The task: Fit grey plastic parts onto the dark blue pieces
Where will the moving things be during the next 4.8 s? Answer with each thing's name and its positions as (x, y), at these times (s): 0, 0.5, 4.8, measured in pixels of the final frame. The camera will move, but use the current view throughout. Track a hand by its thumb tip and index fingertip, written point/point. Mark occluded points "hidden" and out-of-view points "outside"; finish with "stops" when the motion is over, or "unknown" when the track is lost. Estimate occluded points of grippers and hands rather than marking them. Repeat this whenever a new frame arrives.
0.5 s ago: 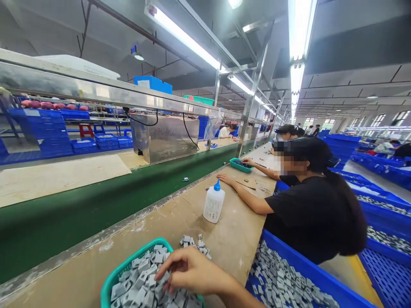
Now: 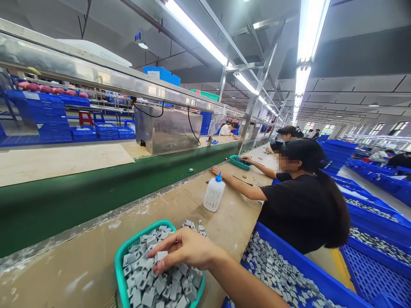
grey plastic part: (161, 258) outside (154, 207)
right hand: (156, 275)/(148, 260) outside outside

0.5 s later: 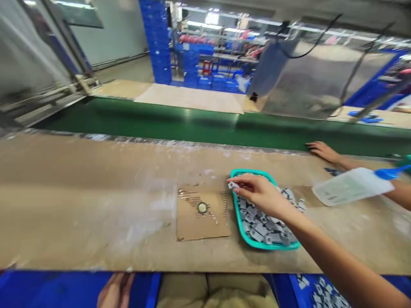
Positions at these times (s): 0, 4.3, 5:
grey plastic part: (232, 185) (273, 148) (273, 148)
grey plastic part: hidden (216, 198) (193, 212)
dark blue plastic piece: hidden (133, 301) (176, 241)
left hand: (121, 265)/(123, 261) (132, 305)/(133, 290) (177, 242)/(178, 241)
right hand: (234, 187)/(225, 181) (219, 198)/(222, 195) (203, 210)/(197, 208)

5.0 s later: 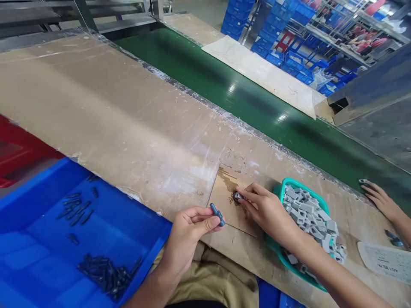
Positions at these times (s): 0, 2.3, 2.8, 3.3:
grey plastic part: (238, 196) (380, 178) (356, 162) (396, 186)
grey plastic part: hidden (336, 194) (314, 191) (289, 188)
right hand: (243, 198)/(234, 192) (340, 198)/(333, 187) (353, 157)/(344, 158) (291, 196)/(287, 188)

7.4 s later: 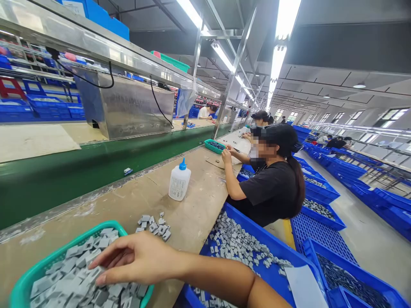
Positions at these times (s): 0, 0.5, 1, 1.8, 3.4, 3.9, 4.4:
grey plastic part: hidden (49, 307) hidden hidden (85, 200) stops
right hand: (86, 306)/(83, 272) outside/(51, 297) outside unknown

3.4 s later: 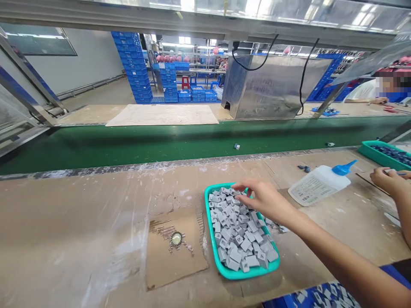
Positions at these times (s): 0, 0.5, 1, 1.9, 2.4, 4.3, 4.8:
grey plastic part: hidden hidden (205, 213) (153, 259) outside (205, 176) (205, 176)
dark blue plastic piece: hidden hidden outside outside (178, 281) (201, 179) (201, 179)
grey plastic part: hidden hidden hidden hidden hidden (236, 189) (214, 220)
right hand: (238, 196)/(233, 190) (228, 194)/(225, 192) (207, 214)/(205, 205) (169, 254)/(171, 237) (173, 295)/(176, 268) (206, 215)/(207, 207) (178, 247)/(174, 245)

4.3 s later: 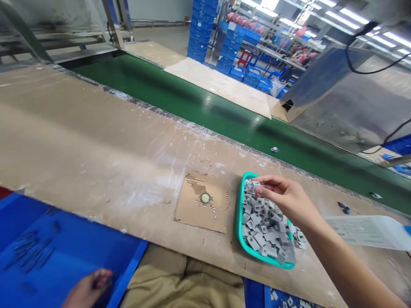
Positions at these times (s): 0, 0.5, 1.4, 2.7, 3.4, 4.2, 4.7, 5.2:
white glue bottle with blue nozzle: (367, 233) (367, 233) (367, 233) (367, 233) (354, 215) (358, 167) (184, 174) (161, 176)
grey plastic part: (256, 185) (211, 199) (231, 231) (326, 167) stops
dark blue plastic piece: (103, 281) (126, 269) (224, 246) (328, 171) stops
left hand: (117, 281)/(110, 278) (120, 271)/(123, 267) (193, 253)/(201, 249) (297, 220)/(284, 211) (404, 249)/(387, 215) outside (196, 190)/(194, 161) (177, 193)/(186, 179)
right hand: (254, 190)/(252, 184) (209, 201)/(204, 198) (215, 231)/(213, 231) (331, 211)/(323, 202) (362, 288)/(349, 275) (303, 253)/(302, 244) (307, 243)/(306, 228) (309, 266)/(312, 255)

